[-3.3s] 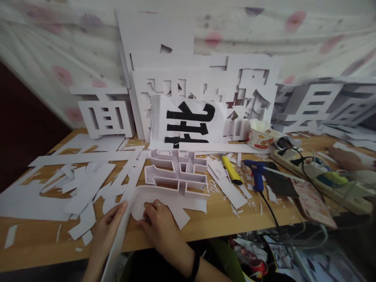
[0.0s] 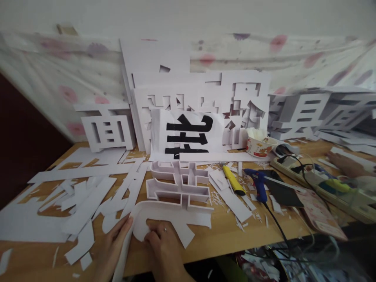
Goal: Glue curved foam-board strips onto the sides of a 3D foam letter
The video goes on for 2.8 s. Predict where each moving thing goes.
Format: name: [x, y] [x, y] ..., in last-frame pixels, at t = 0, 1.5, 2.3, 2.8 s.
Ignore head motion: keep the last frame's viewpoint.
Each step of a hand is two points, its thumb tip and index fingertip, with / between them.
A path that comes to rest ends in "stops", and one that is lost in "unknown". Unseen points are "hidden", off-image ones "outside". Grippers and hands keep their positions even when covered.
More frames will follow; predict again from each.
left hand: [131, 219]/[132, 218] [131, 215]/[136, 215] [136, 215]/[138, 212] unknown
right hand: [148, 238]/[144, 238] [148, 242]/[144, 236] [143, 248]/[146, 225] [148, 240]/[152, 220]

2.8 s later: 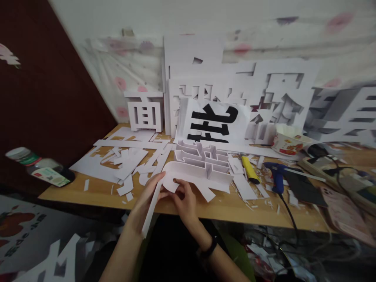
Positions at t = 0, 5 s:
white 3D foam letter with curved side strip: [196, 169] [203, 141]
right hand: [172, 193]/[176, 182] [206, 161]/[186, 159]

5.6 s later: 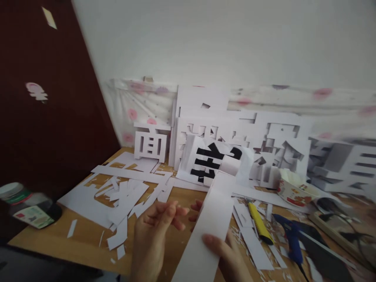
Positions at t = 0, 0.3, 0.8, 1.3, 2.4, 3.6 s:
left hand: [176, 202]/[177, 205] [175, 197]/[183, 214] [201, 204]/[190, 224] [186, 192]/[175, 216] [215, 186]/[218, 192] [209, 204]/[218, 196]
right hand: [205, 233]/[198, 208] [202, 233]/[196, 205] [203, 236]/[200, 218] [203, 236]/[197, 215] [213, 246]/[203, 219] [209, 241]/[203, 221]

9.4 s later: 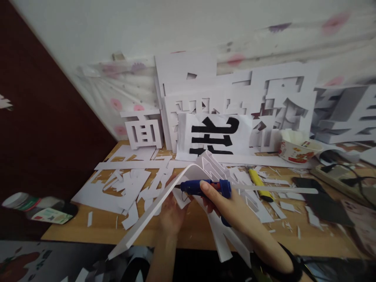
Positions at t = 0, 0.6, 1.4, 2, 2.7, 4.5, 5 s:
white 3D foam letter with curved side strip: [206, 174] [208, 176] [207, 177] [207, 179] [209, 183] [213, 193] [212, 197]
blue hot glue gun: [213, 190] [217, 195] [216, 194] [221, 201] [227, 208] [309, 200] [309, 200]
left hand: [171, 191]/[174, 176] [172, 191]/[172, 176] [173, 190]/[172, 176] [174, 189]/[173, 177] [172, 187]/[173, 176] [164, 188]/[166, 179] unknown
right hand: [198, 181]/[205, 205] [203, 187]/[211, 209] [203, 185]/[211, 212] [208, 194]/[215, 217] [212, 199]/[224, 227] unknown

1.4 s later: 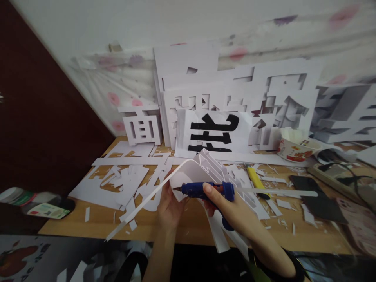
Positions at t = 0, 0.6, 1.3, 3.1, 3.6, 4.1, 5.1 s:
white 3D foam letter with curved side strip: [206, 174] [206, 177] [207, 180] [211, 190] [210, 194] [208, 202] [215, 191]
blue hot glue gun: [214, 191] [219, 199] [225, 205] [308, 199] stops
left hand: [171, 187]/[170, 173] [171, 186]/[171, 174] [169, 184]/[171, 173] [161, 185]/[164, 175] unknown
right hand: [201, 182]/[208, 209] [206, 191]/[212, 214] [210, 197]/[222, 224] unknown

